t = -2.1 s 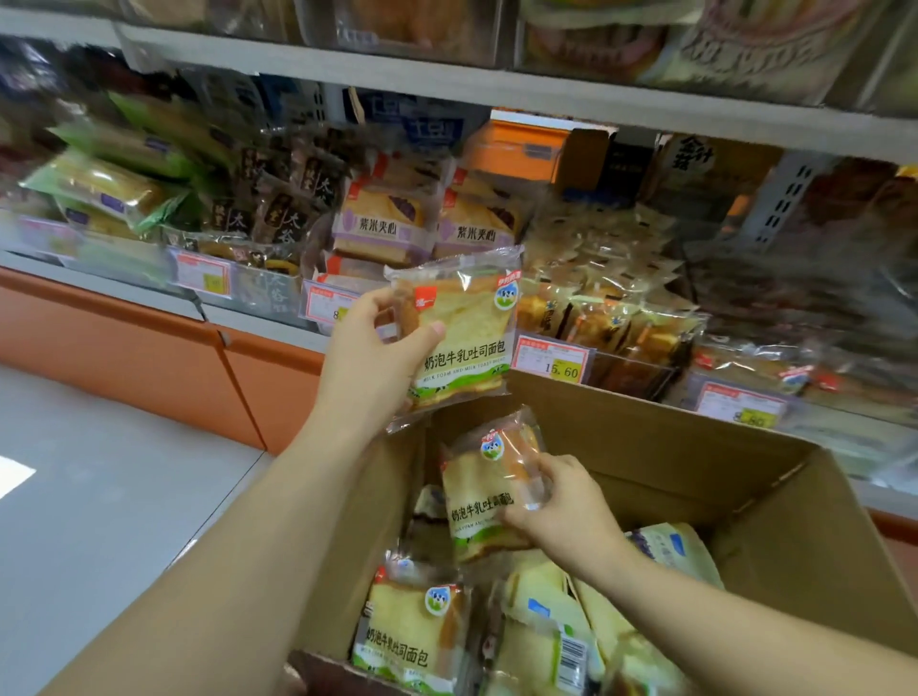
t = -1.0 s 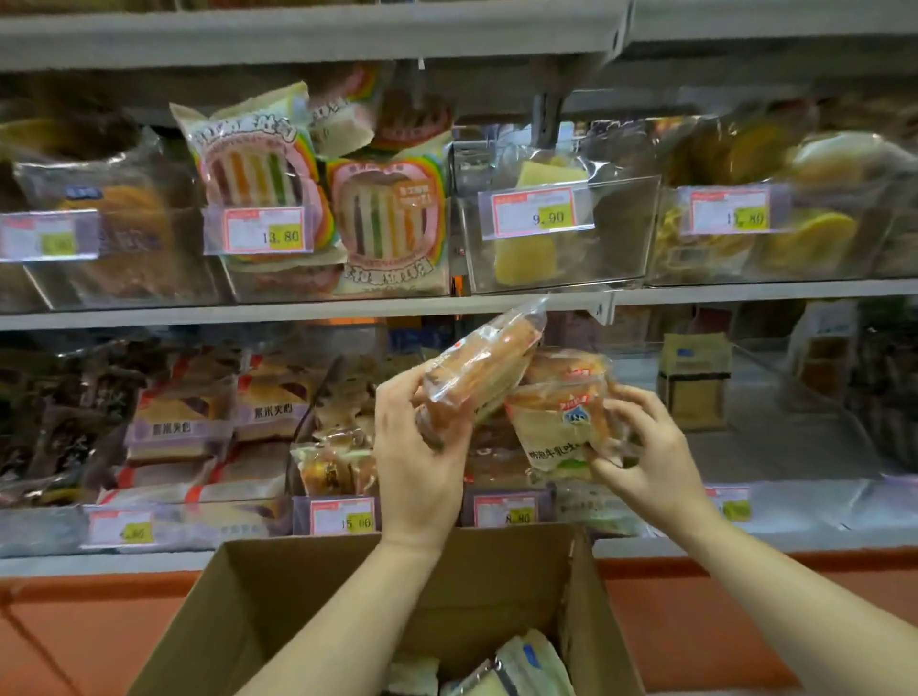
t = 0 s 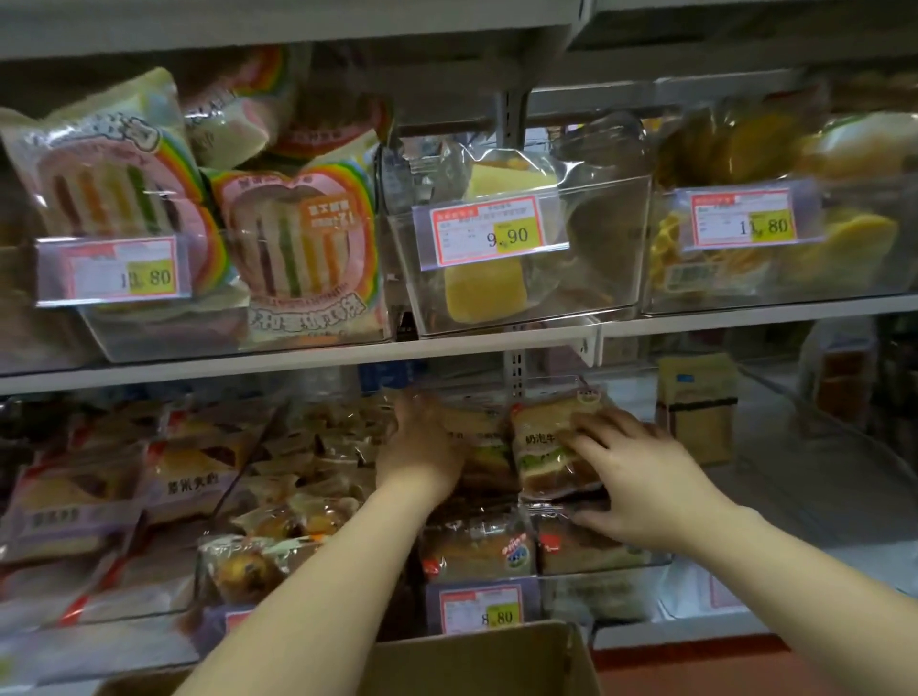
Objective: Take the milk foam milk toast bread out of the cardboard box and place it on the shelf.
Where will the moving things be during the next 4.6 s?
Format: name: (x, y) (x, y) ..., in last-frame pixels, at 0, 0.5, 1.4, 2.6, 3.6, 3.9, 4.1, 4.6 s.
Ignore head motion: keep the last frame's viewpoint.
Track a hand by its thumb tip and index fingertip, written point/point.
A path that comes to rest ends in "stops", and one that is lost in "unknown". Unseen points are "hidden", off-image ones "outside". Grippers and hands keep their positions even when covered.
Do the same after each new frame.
milk toast pack with green stripe: (466, 442) (467, 429) (462, 407) (463, 415) stops
milk toast pack with green stripe: (559, 445) (555, 428) (546, 390) (575, 467) (592, 457) stops
left hand: (472, 436)/(436, 382) (458, 449)/(465, 406) (444, 440)/(466, 391) (524, 521)/(532, 469) outside outside outside outside
right hand: (561, 503)/(555, 425) (601, 450)/(554, 397) (539, 421)/(523, 388) (586, 490)/(563, 454) outside outside outside outside

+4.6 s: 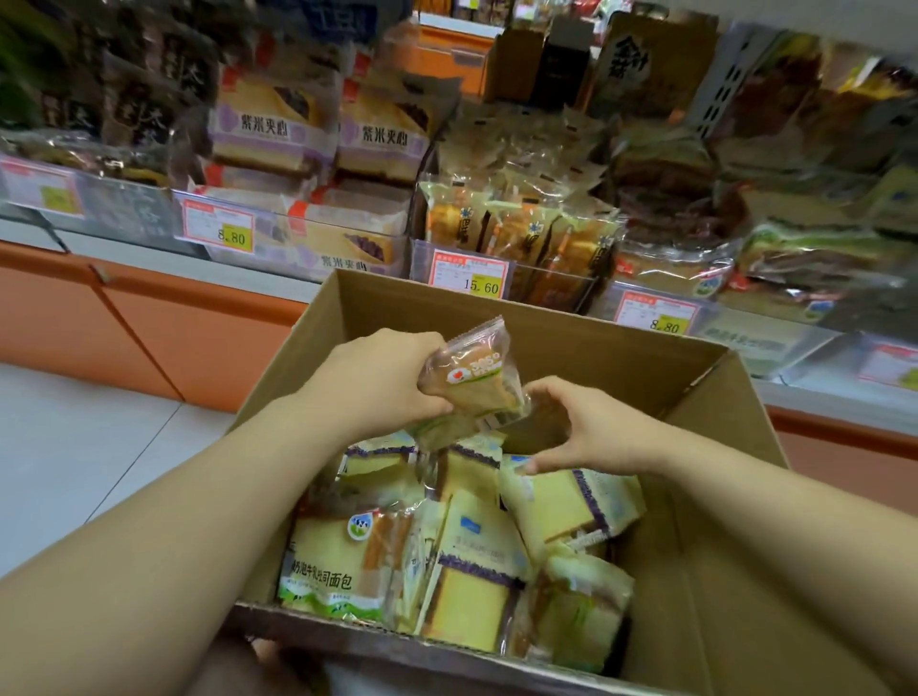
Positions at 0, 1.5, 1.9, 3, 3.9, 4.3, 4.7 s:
milk toast pack with green stripe: (470, 382) (702, 307) (728, 174) (799, 232) (788, 167) (853, 146) (782, 154)
milk toast pack with green stripe: (574, 610) (851, 348) (874, 214) hidden hidden hidden (701, 207)
left hand: (459, 400)/(451, 365) (652, 317)/(692, 224) (637, 236)/(686, 120) (707, 232)/(775, 179) (759, 214)/(724, 175) (812, 162)/(769, 132) (767, 242)/(759, 203)
right hand: (519, 468)/(513, 396) (903, 414)/(881, 341) (877, 286)/(901, 211) (899, 161)/(800, 156) (842, 229)/(875, 196) (885, 200)/(879, 148) (801, 181)/(798, 146)

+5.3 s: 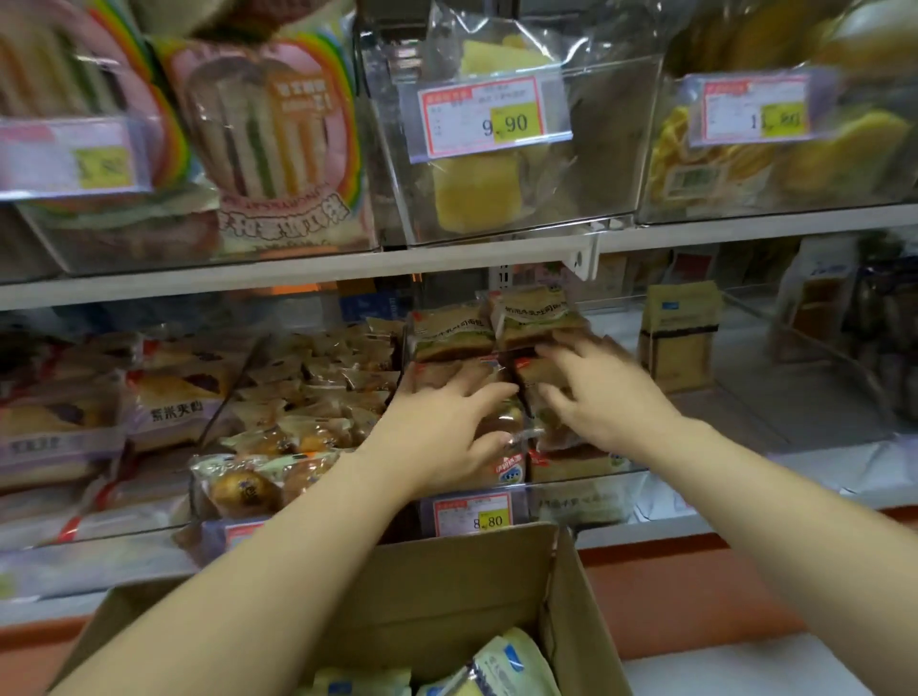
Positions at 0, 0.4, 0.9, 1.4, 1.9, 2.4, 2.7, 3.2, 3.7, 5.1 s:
milk toast pack with green stripe: (567, 395) (584, 368) stops
milk toast pack with green stripe: outside outside outside outside outside outside (353, 660) (314, 637) (375, 523) (451, 343)
milk toast pack with green stripe: hidden hidden hidden hidden hidden hidden (554, 678) (556, 477) (577, 395) (575, 390)
left hand: (511, 424)/(518, 371) (299, 599)/(318, 546) outside/(137, 669) outside/(165, 662) outside/(197, 672) (329, 686)/(328, 610) (306, 641)/(311, 577) (278, 584)/(282, 554) (325, 490)/(336, 481) (464, 368)/(459, 330)
right hand: (537, 378)/(533, 336) (385, 574)/(381, 554) outside outside outside (420, 641)/(420, 616) (483, 569)/(504, 541) (622, 349)/(599, 338) (633, 401)/(648, 375) (574, 444)/(572, 390)

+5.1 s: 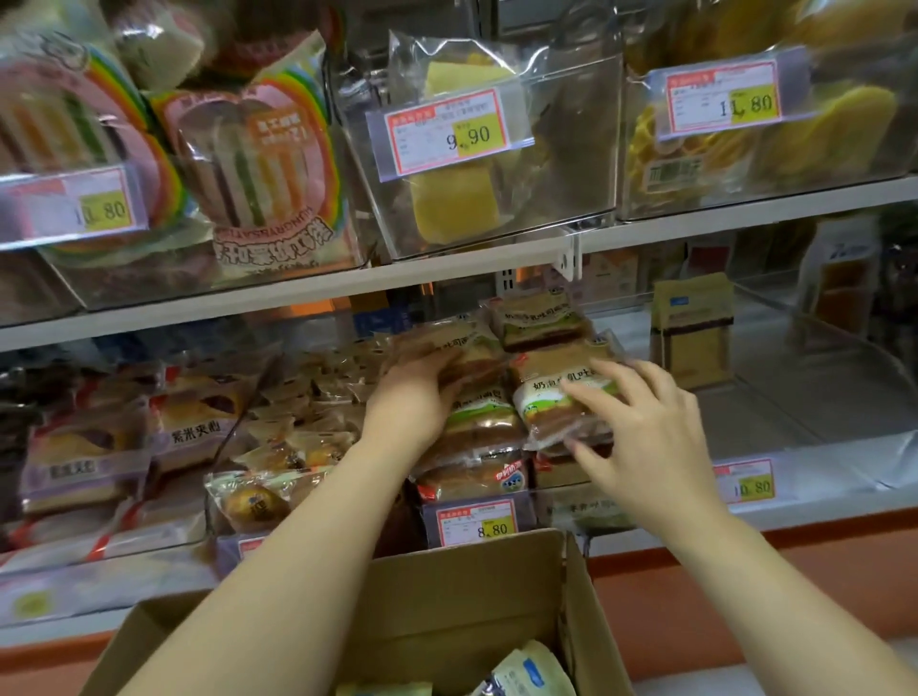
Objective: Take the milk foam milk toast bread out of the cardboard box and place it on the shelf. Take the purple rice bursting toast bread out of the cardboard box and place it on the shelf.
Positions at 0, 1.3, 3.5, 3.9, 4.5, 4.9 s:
milk toast pack with green stripe: (448, 352) (450, 326) (445, 333) stops
milk toast pack with green stripe: (569, 390) (509, 387) (518, 394) stops
open cardboard box: (373, 639) (373, 639) outside outside outside outside
left hand: (463, 375)/(457, 339) (436, 343)/(438, 322) outside/(184, 648) outside outside outside
right hand: (574, 444)/(567, 390) (500, 429)/(490, 371) (610, 658)/(570, 604) unknown

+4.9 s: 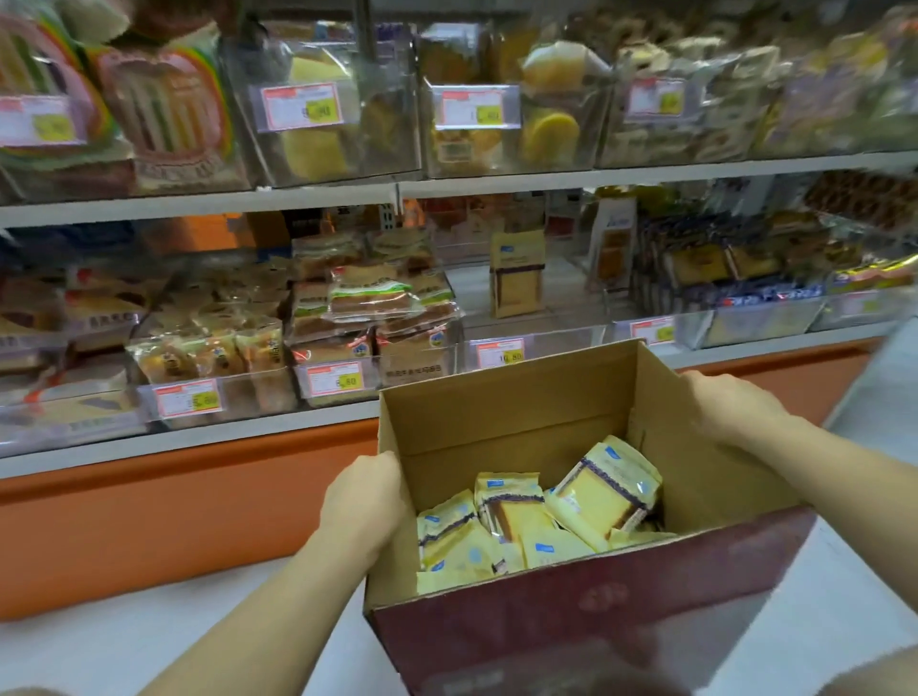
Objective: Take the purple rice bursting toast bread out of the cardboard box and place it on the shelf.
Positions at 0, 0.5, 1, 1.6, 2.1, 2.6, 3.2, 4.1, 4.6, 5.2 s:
open cardboard box: (559, 517) (616, 501) stops
yellow purple rice toast pack: (604, 491) (604, 491) (604, 491) (649, 492) (641, 503) (630, 497) (630, 476) (557, 265) (529, 276) (539, 266)
left hand: (383, 479)/(390, 476) (484, 452)/(489, 449) (550, 403)/(548, 381) (604, 426)/(612, 416) (596, 427)/(597, 415) (579, 445)/(575, 429) (578, 439)/(574, 423) (543, 266)/(527, 248) (514, 283)/(508, 274) (538, 286)/(512, 263)
right hand: (699, 407)/(685, 379) (777, 412)/(761, 384) (684, 409)/(674, 381) (667, 448)/(671, 458) (654, 453)/(655, 457) (636, 493)/(623, 448) (633, 432)/(627, 435) (619, 274)/(611, 261) (593, 278)/(585, 270) (600, 276)/(591, 269)

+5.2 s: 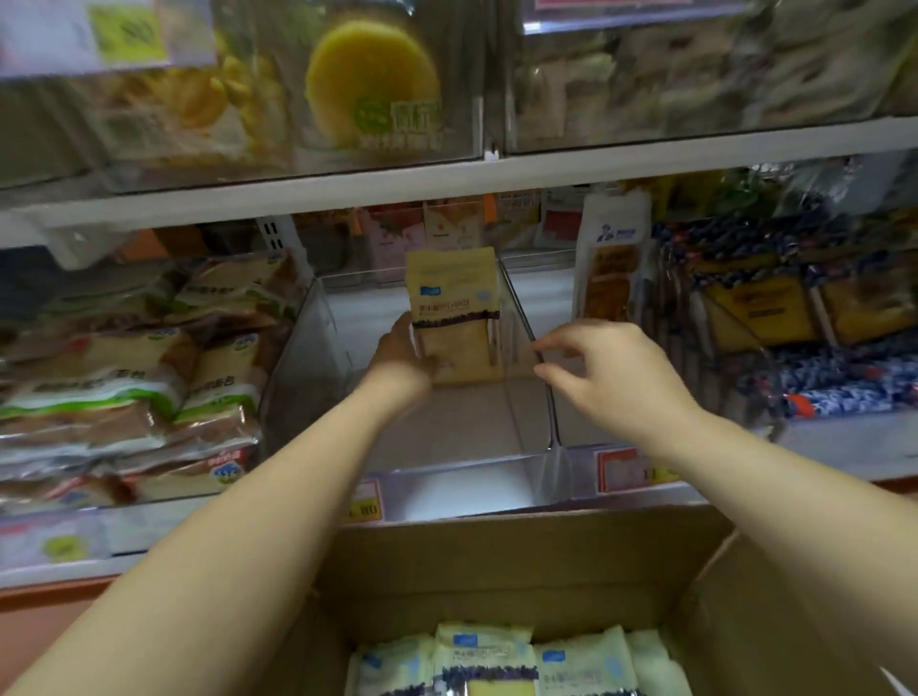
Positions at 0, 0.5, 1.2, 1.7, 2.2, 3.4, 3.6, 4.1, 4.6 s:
yellow purple rice toast pack: (455, 319) (446, 259) stops
yellow purple rice toast pack: outside outside outside (447, 631) (418, 351) (458, 336) stops
yellow purple rice toast pack: (483, 663) (483, 663) (483, 663) (483, 663) (483, 663) (483, 663) (483, 663) outside outside
left hand: (448, 355)/(415, 311) (342, 575)/(360, 531) (364, 587)/(382, 532) (417, 633)/(412, 543) (372, 378)/(364, 353) (422, 419)/(432, 364) (362, 534)/(382, 484) (335, 563)/(352, 515) (357, 574)/(375, 526)
right hand: (536, 359)/(527, 339) (492, 648)/(481, 610) outside (489, 547)/(471, 542) (530, 332)/(558, 255) (521, 416)/(525, 369) (477, 537)/(462, 521) (512, 680)/(534, 657) outside/(495, 692)

